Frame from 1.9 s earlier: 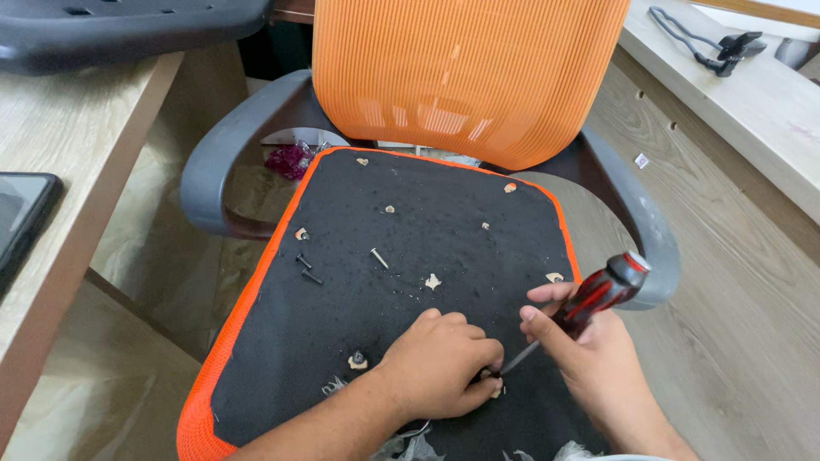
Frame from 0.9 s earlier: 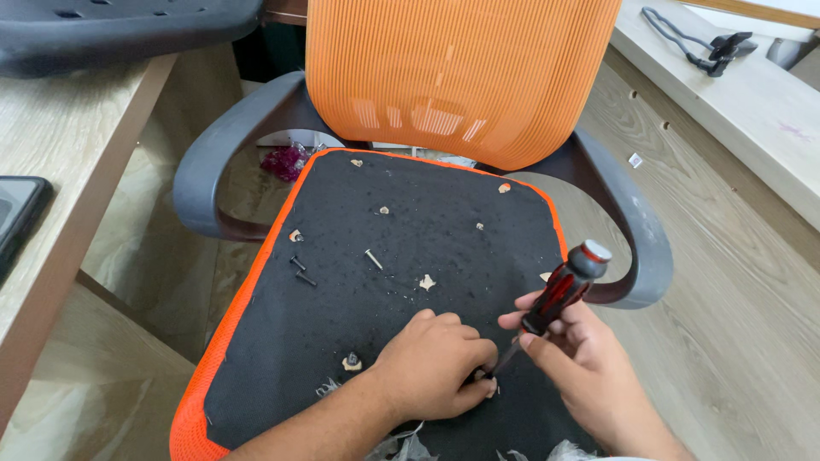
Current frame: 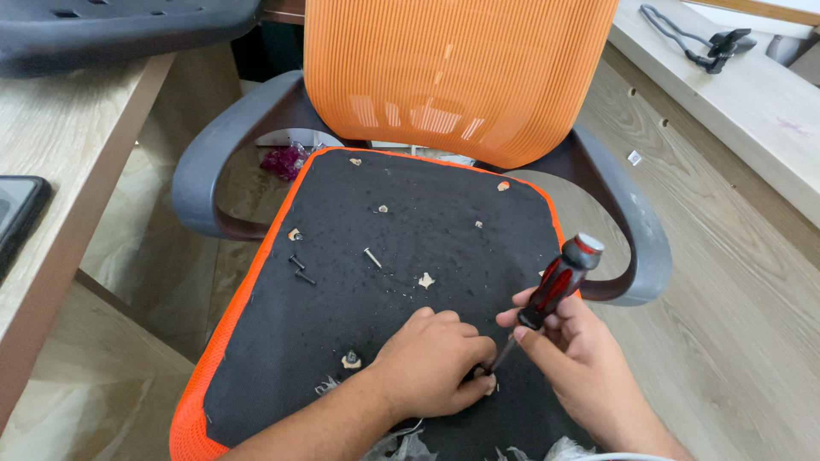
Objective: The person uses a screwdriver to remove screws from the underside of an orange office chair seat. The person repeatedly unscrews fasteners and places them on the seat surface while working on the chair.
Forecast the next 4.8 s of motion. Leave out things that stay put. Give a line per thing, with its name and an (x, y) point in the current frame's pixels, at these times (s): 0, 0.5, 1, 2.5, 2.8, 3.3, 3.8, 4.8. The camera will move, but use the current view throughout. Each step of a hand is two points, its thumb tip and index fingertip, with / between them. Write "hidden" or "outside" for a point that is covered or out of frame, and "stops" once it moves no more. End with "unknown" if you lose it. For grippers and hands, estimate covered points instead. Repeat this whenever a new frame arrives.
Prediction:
red and black screwdriver: (547, 296) (575, 316) (536, 317) (561, 318) (558, 291) (559, 317) (568, 305) (581, 317)
right hand: (518, 332)/(517, 300) (511, 331)/(521, 301) (509, 357)/(513, 310) (520, 346)/(509, 310) (534, 320)/(527, 295) (520, 341)/(536, 312) (534, 334)/(531, 310) (525, 335)/(532, 317)

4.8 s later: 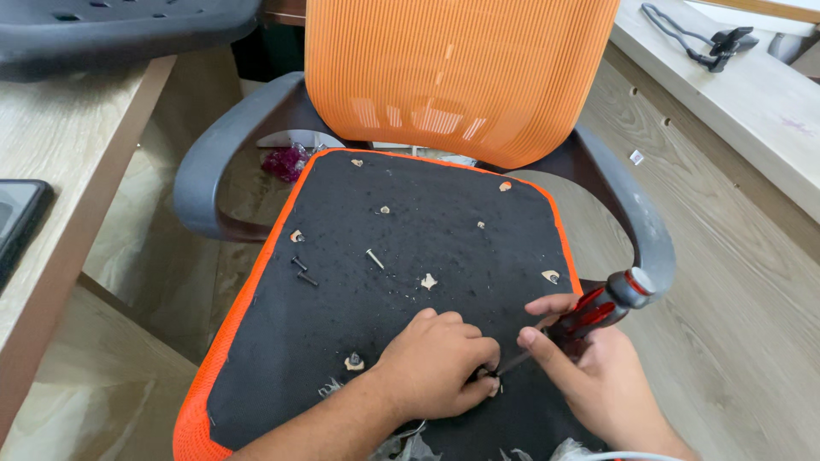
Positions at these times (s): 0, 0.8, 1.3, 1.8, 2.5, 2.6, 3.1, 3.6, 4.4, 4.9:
red and black screwdriver: (583, 319) (570, 321) (572, 320) (578, 318) (605, 311) (599, 314) (605, 312) (603, 314) (572, 303) (563, 289)
right hand: (528, 337)/(535, 320) (535, 348)/(534, 325) (536, 346)/(529, 319) (540, 346)/(537, 319) (564, 328)/(559, 305) (559, 331)/(555, 310) (563, 332)/(560, 309) (561, 334)/(559, 314) (543, 338)/(538, 299) (530, 319)/(537, 294)

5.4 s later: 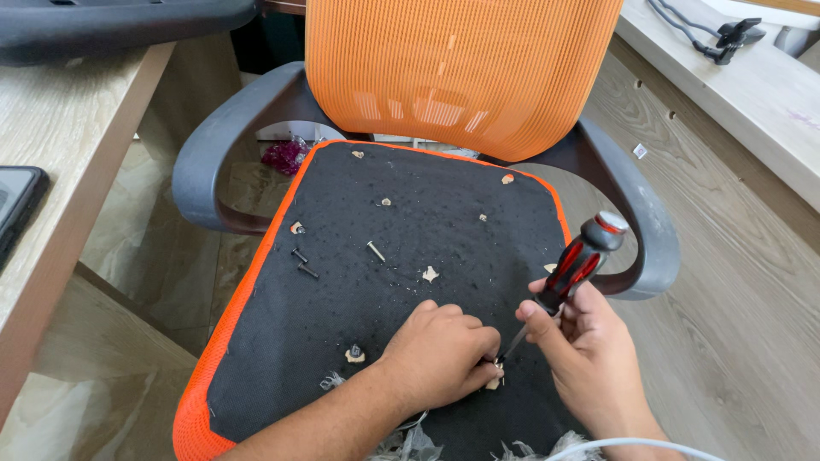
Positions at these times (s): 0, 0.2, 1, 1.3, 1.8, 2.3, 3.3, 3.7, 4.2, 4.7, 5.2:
red and black screwdriver: (568, 278) (564, 281) (575, 287) (568, 300) (561, 300) (590, 295) (590, 297) (562, 288) (570, 284) (555, 291) (580, 298)
right hand: (524, 311)/(532, 287) (531, 317)/(533, 293) (530, 320)/(534, 301) (528, 327)/(534, 307) (528, 321)/(529, 295) (536, 292)/(544, 304) (546, 317)/(547, 297) (517, 325)/(531, 300) (538, 318)/(532, 293) (516, 320)/(538, 284) (545, 324)/(545, 289)

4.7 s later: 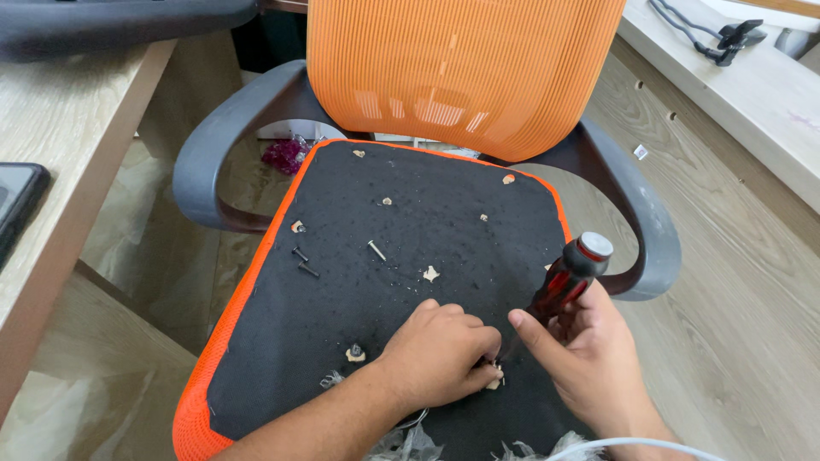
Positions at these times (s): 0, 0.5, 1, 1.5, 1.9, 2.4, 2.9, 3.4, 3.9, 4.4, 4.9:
red and black screwdriver: (555, 292) (579, 299) (553, 282) (557, 287) (550, 283) (571, 281) (571, 279) (554, 283) (570, 283) (561, 276) (555, 287)
right hand: (516, 320)/(538, 285) (545, 325)/(544, 290) (512, 302)/(522, 295) (536, 322)/(532, 292) (520, 313)/(529, 291) (541, 309)/(544, 288) (531, 308)/(547, 285) (527, 315)/(523, 294) (547, 307)/(532, 283) (531, 307)/(528, 290) (518, 322)/(533, 292)

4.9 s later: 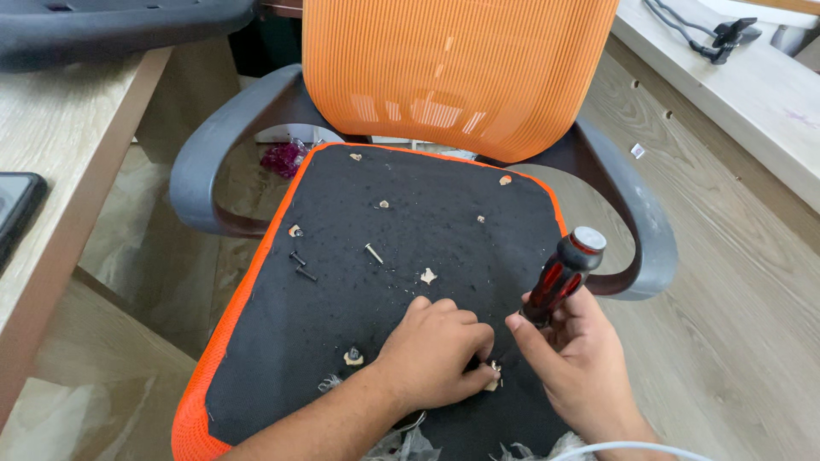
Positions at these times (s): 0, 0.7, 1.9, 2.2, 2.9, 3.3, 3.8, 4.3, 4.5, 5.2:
red and black screwdriver: (551, 288) (568, 290) (542, 290) (545, 275) (568, 285) (572, 287) (567, 280) (570, 287) (575, 283) (576, 278)
left hand: (492, 383)/(474, 367) (493, 382)/(475, 366) (491, 383)/(473, 365) (492, 384)/(475, 366) (491, 382)/(473, 367) (492, 384)/(473, 366) (491, 383)/(474, 365) (494, 382)/(489, 367) (493, 373)/(486, 356) (491, 382)/(470, 371)
right hand: (515, 324)/(530, 294) (523, 318)/(530, 300) (523, 339)/(521, 305) (513, 318)/(533, 290) (519, 325)/(534, 297) (537, 334)/(537, 300) (521, 325)/(539, 299) (533, 329)/(536, 297) (536, 327)/(541, 292) (531, 319)/(540, 286)

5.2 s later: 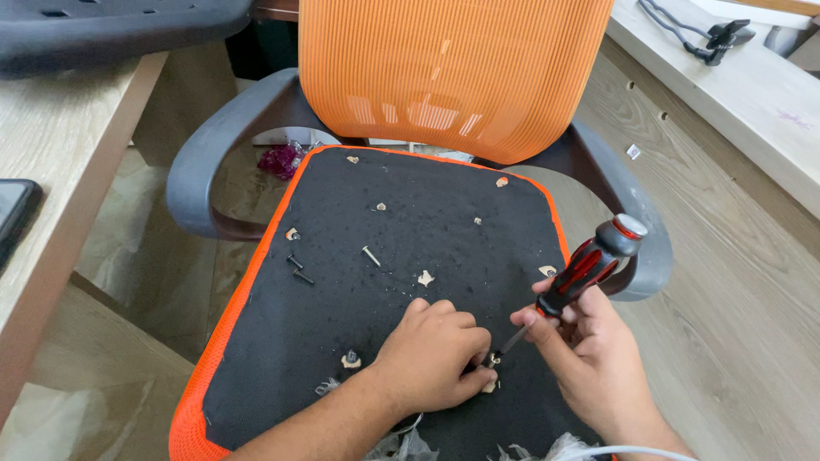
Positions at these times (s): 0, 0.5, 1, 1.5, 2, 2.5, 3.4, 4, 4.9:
red and black screwdriver: (574, 279) (569, 278) (566, 292) (568, 288) (575, 283) (556, 293) (566, 295) (580, 289) (572, 287)
right hand: (530, 321)/(539, 287) (525, 318)/(539, 291) (528, 335)/(533, 302) (526, 328)/(536, 296) (529, 321)/(540, 288) (515, 330)/(526, 297) (522, 327)/(533, 296) (535, 322)/(547, 293) (528, 329)/(536, 293)

